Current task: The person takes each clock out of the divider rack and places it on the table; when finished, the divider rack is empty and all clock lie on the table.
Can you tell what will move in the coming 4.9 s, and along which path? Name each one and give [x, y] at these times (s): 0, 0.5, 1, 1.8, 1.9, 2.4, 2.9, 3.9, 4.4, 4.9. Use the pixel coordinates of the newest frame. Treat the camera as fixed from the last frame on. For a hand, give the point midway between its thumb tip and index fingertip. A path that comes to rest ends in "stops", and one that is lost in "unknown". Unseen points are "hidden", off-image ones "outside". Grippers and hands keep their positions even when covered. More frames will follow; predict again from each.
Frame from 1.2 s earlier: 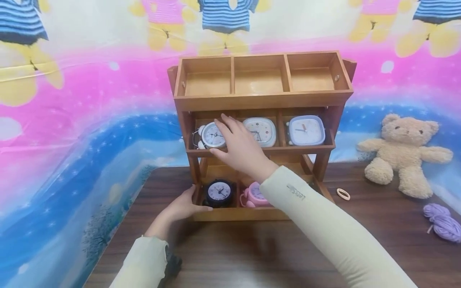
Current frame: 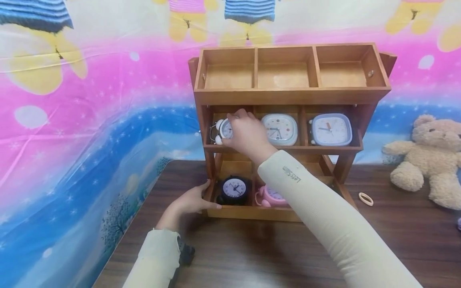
white twin-bell alarm clock: [228, 130] [229, 125] [224, 149] [230, 225] [230, 226] [227, 228] [225, 229] [224, 229] [227, 228] [227, 228]
right hand: [220, 130] [221, 124] [217, 147] [220, 217] [220, 218] [217, 221] [215, 220] [213, 217] [226, 173] [258, 130]

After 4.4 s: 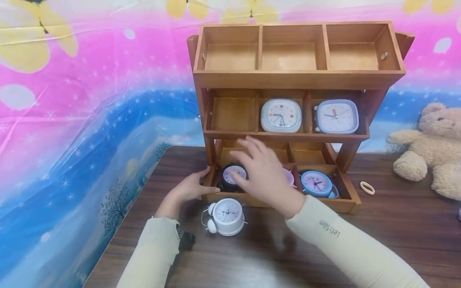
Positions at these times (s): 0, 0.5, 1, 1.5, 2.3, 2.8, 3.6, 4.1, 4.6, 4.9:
pale blue rounded clock with colorful dial: [281, 116] [277, 116] [278, 116] [277, 115] [277, 108] [277, 111] [272, 177] [277, 207] [278, 215] [278, 217]
right hand: [227, 162] [261, 118] [270, 115] [265, 115] [263, 108] [263, 113] [259, 176] [263, 204] [264, 211] [264, 215]

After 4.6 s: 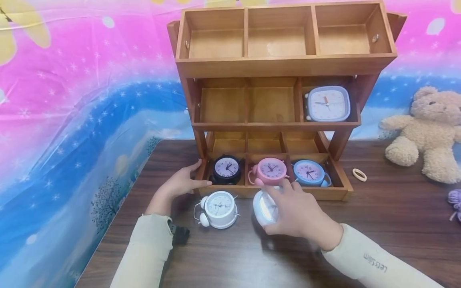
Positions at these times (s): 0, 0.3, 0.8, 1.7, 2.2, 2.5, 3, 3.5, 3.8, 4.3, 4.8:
right hand: [256, 203] [256, 207] [255, 209] [256, 207] [271, 156] [297, 114] [314, 100] [312, 101] [308, 101] [310, 96] [312, 95]

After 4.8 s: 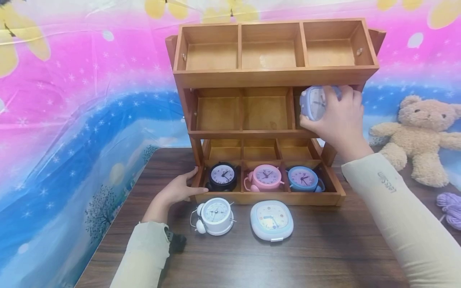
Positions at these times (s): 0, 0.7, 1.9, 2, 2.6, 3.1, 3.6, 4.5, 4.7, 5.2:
lavender square clock: [320, 103] [324, 107] [323, 128] [323, 135] [324, 197] [326, 211] [329, 214] [331, 213] [331, 213] [336, 215]
right hand: [303, 103] [309, 106] [309, 125] [309, 134] [308, 193] [309, 207] [311, 209] [311, 207] [310, 205] [269, 180]

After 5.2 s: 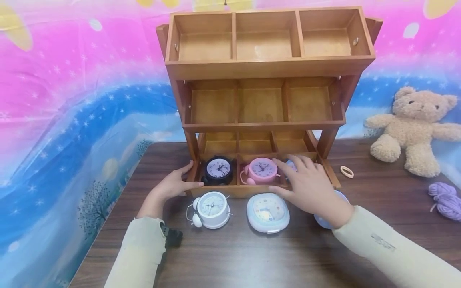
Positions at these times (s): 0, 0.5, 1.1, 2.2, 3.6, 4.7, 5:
black twin-bell alarm clock: [218, 170] [218, 170] [217, 169] [214, 161] [212, 238] [209, 249] [209, 250]
right hand: [265, 174] [226, 166] [211, 165] [205, 161] [199, 234] [196, 246] [196, 248]

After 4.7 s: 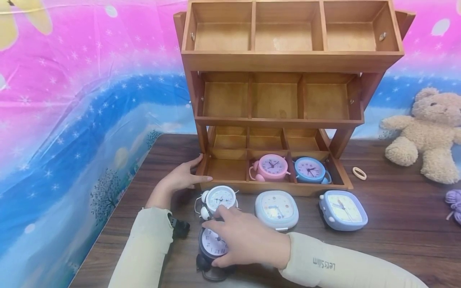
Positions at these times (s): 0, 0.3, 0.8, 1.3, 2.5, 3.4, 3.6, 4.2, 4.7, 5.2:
pink twin-bell alarm clock: [272, 167] [272, 167] [272, 167] [272, 167] [270, 167] [270, 155] [272, 156] [275, 188] [276, 233] [278, 247]
right hand: [204, 239] [204, 241] [205, 216] [240, 172] [261, 166] [264, 155] [265, 155] [266, 186] [266, 227] [267, 243]

